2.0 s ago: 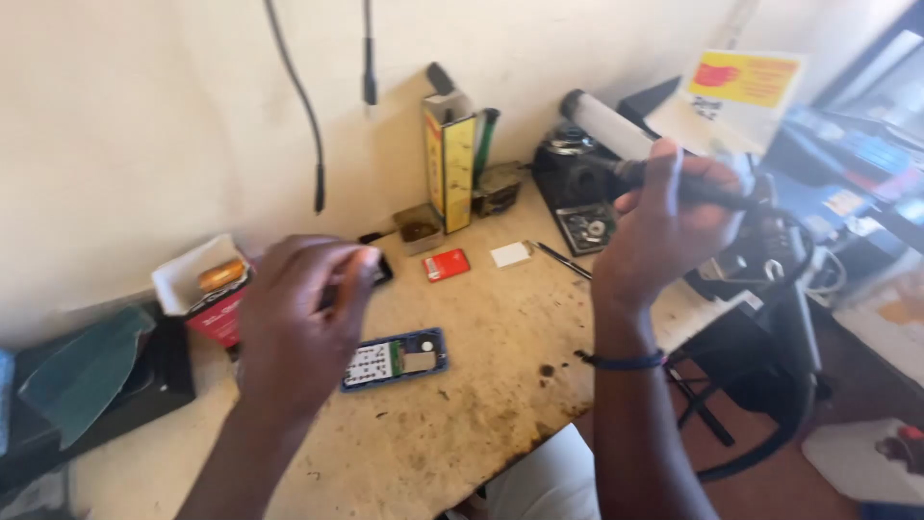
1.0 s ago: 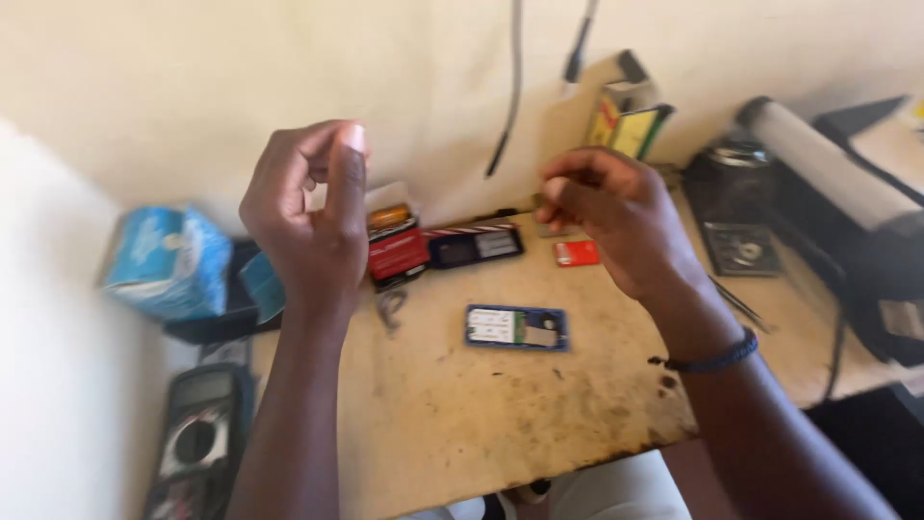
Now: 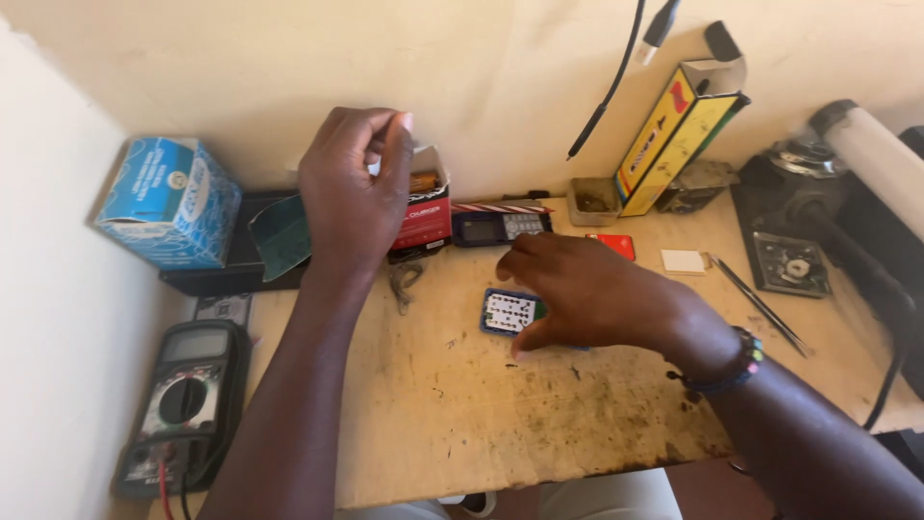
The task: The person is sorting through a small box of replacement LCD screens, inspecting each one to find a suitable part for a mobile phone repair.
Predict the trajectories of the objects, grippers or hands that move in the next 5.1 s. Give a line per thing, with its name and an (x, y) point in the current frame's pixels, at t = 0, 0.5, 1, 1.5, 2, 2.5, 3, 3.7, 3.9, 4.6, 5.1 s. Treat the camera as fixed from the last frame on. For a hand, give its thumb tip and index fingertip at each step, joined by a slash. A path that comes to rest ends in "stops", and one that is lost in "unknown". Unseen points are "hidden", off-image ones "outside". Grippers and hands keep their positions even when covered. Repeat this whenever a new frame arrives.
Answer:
opened blue mobile phone: (534, 318) (587, 291) (599, 284) stops
small bundle of solder wire: (404, 282) (404, 282) (404, 282) (400, 284) (463, 286) (648, 235) (633, 238) stops
red and black charger box: (419, 209) (419, 209) (416, 214) (418, 215) (414, 219) (410, 216) (412, 218) (395, 212) (385, 213) (414, 215) (412, 212)
left hand: (403, 120)/(406, 120) (395, 118)/(399, 116) (401, 135)/(394, 140) (388, 164)/(409, 159) (404, 165)/(408, 163) (398, 162)/(404, 160) (400, 157)/(411, 156) (373, 158)/(396, 154) (367, 161)/(390, 154) (387, 164)/(413, 159) (391, 162)/(413, 158)
right hand: (508, 363)/(507, 273) (581, 323)/(556, 263) (467, 238)/(460, 200) (460, 312)/(393, 302) (483, 276)/(469, 279) (644, 222)/(641, 224) (630, 223)/(620, 223) unknown

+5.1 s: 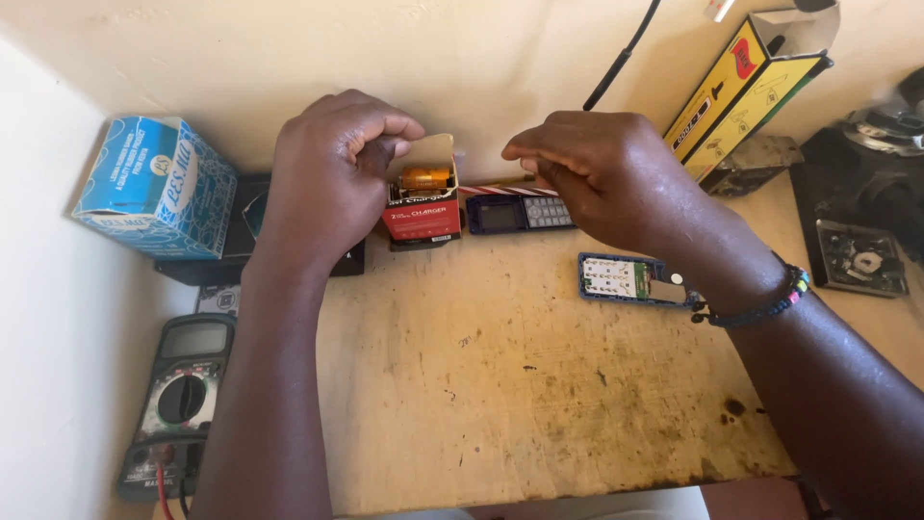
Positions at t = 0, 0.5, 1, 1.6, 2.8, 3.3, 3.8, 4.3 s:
red and black charger box: (422, 199) (423, 201) (423, 204) (423, 206) (426, 224) (421, 210) (423, 218) (423, 223)
left hand: (396, 144)/(422, 139) (398, 145)/(422, 139) (394, 146)/(421, 139) (397, 145)/(419, 139) (445, 175)/(440, 173) (434, 154)/(429, 147) (445, 179)/(430, 176) (445, 190)/(432, 186)
right hand: (530, 157)/(508, 152) (550, 159)/(522, 154) (551, 162)/(522, 159) (536, 163)/(515, 156) (557, 156)/(535, 154) stops

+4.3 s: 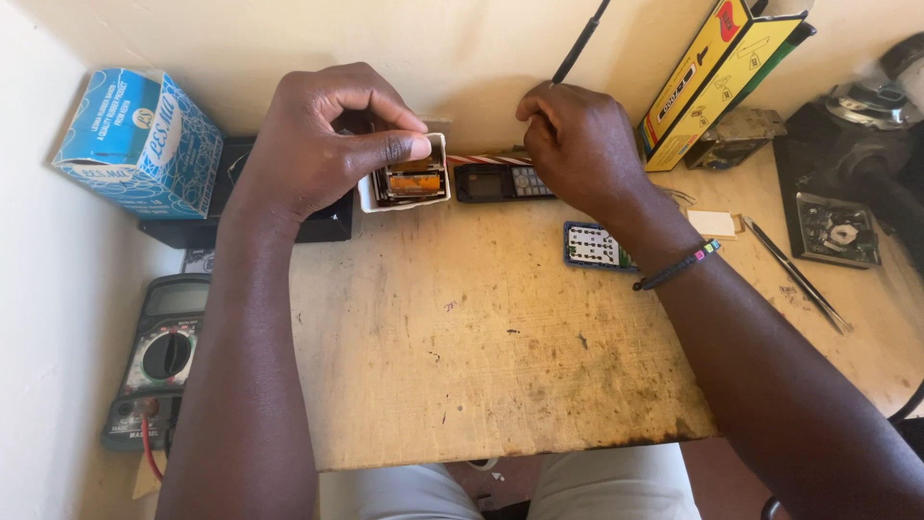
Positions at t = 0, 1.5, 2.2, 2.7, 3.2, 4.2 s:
red and black charger box: (407, 176) (424, 212) (439, 220) (443, 211) (441, 207) (432, 203)
left hand: (429, 143)/(416, 138) (453, 192)/(473, 168) (446, 188)/(462, 159) (379, 204)/(448, 146) (377, 226)/(434, 153) (366, 220)/(428, 148)
right hand: (546, 119)/(524, 116) (509, 136)/(494, 136) (485, 237)/(512, 227) (499, 239)/(516, 225) (501, 225)/(508, 213) (505, 227)/(514, 221)

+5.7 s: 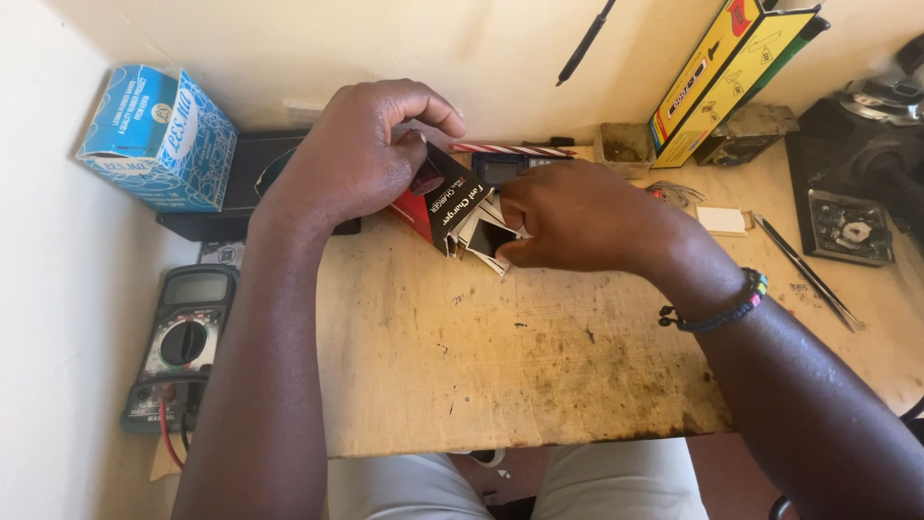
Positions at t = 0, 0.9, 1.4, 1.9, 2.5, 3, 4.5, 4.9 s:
red and black charger box: (437, 199) (445, 213) (445, 213) (445, 213) (445, 213) (440, 209) (430, 229) (431, 228)
small dark LCD screen with orange ribbon: (492, 237) (500, 194) (507, 178) (504, 206) (492, 238) hidden (514, 311) (514, 311)
white-backed LCD screen: (478, 248) (478, 248) (478, 248) (478, 248) (478, 248) hidden (525, 270) (531, 276)
left hand: (404, 139)/(460, 142) (475, 146)/(491, 144) (489, 154)/(501, 147) (490, 179)/(503, 163) (484, 156)/(496, 151) (479, 148)/(490, 149) (490, 198)/(490, 182) (488, 191)/(495, 180)
right hand: (500, 256)/(524, 233) (521, 199)/(525, 204) (520, 173)/(527, 181) (519, 212)/(527, 218) (492, 229)/(497, 232) (453, 228)/(463, 244) (555, 244)/(549, 255) (535, 239)/(521, 241)

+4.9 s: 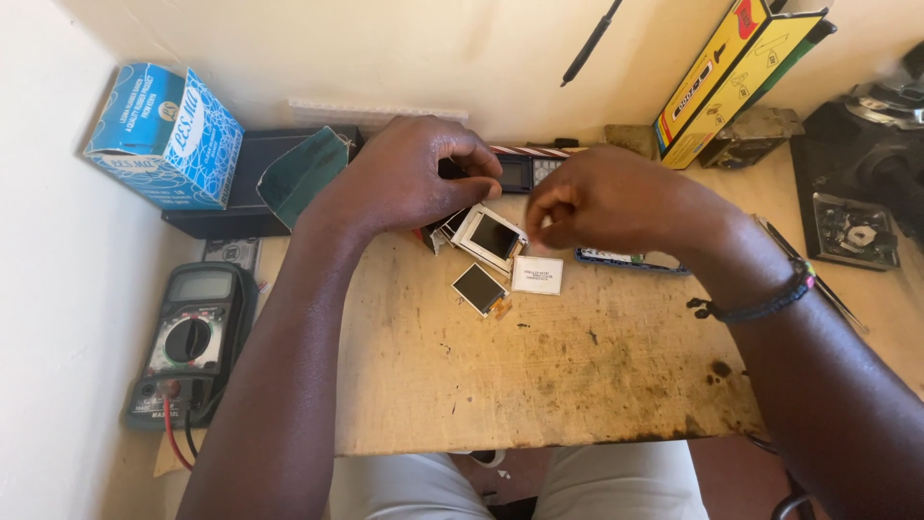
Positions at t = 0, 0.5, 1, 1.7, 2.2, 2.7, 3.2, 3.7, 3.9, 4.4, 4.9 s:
red and black charger box: (437, 228) (440, 223) (451, 217) (442, 216) (446, 213) (446, 214) (445, 215) (449, 215) (453, 213) (445, 204) (447, 204)
small dark LCD screen with orange ribbon: (481, 289) (481, 289) (481, 289) (481, 289) (481, 289) (481, 298) (480, 307) (480, 316) (472, 317) (451, 319) (451, 319)
white-backed LCD screen: (537, 274) (537, 274) hidden hidden hidden hidden (518, 314) (459, 316) (439, 330) stops
LCD screen with wide white frame: (491, 237) (491, 237) (495, 243) (539, 264) (525, 288) (505, 304) (472, 315) (400, 319) stops
dark LCD screen with thin metal frame: hidden hidden (469, 226) (469, 226) (469, 226) (469, 226) (469, 226) (469, 226) (469, 226) (466, 228) (517, 251)
left hand: (494, 191)/(501, 181) (486, 180)/(502, 173) (485, 171)/(501, 170) (485, 167)/(498, 170) (484, 167)/(497, 172) (481, 169)/(496, 172) (481, 174)/(497, 169) (481, 175)/(496, 172) (479, 176)/(497, 173) (438, 166)/(489, 180) (437, 168)/(485, 179)
right hand: (540, 239)/(527, 241) (523, 255)/(502, 263) (483, 276)/(505, 226) (532, 302)/(529, 246) (522, 344)/(548, 279) (511, 347)/(523, 289) (512, 349)/(494, 278) (496, 333)/(458, 264) (461, 317)/(431, 281) (446, 257)/(497, 225) (538, 269)/(529, 232)

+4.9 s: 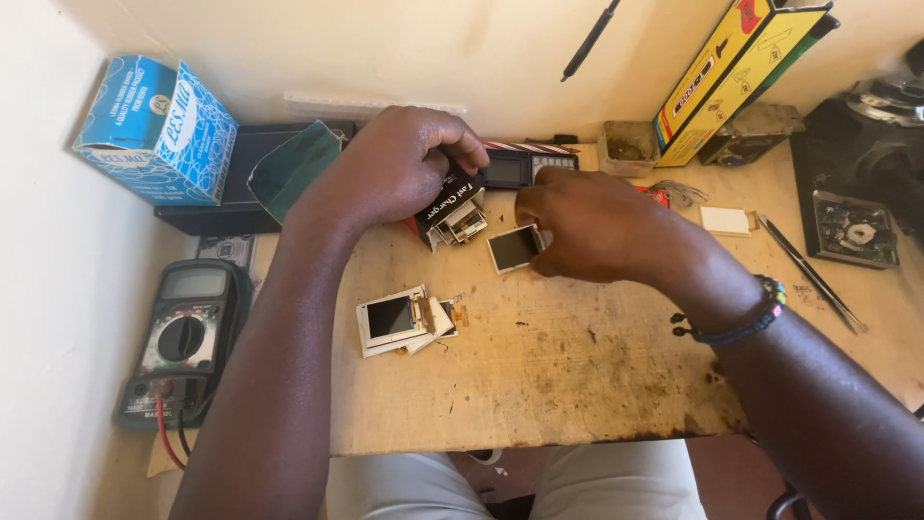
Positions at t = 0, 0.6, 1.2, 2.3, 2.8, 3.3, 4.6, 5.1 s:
red and black charger box: (443, 201) (445, 199) (444, 200) (445, 202) (446, 199) (445, 201) (445, 198) (451, 156)
dark LCD screen with thin metal frame: (514, 248) (485, 280) (457, 311) stops
small white LCD screen with red print: (465, 221) (465, 220) (503, 248) (424, 303) stops
small grey LCD screen with white border: hidden hidden (454, 222) hidden (458, 221) (493, 250) (516, 274) (516, 274)
left hand: (434, 164)/(483, 175) (437, 162)/(486, 175) (435, 164)/(483, 175) (437, 165)/(483, 175) (439, 165)/(487, 174) (438, 164)/(484, 174) (386, 210)/(476, 157) (389, 175)/(487, 127)
right hand: (536, 267)/(527, 229) (448, 245)/(490, 224) (530, 261)/(531, 233) (448, 279)/(465, 243) (445, 245)/(493, 224) (511, 266)/(526, 234) (494, 229)/(458, 216) (472, 189)/(483, 198)

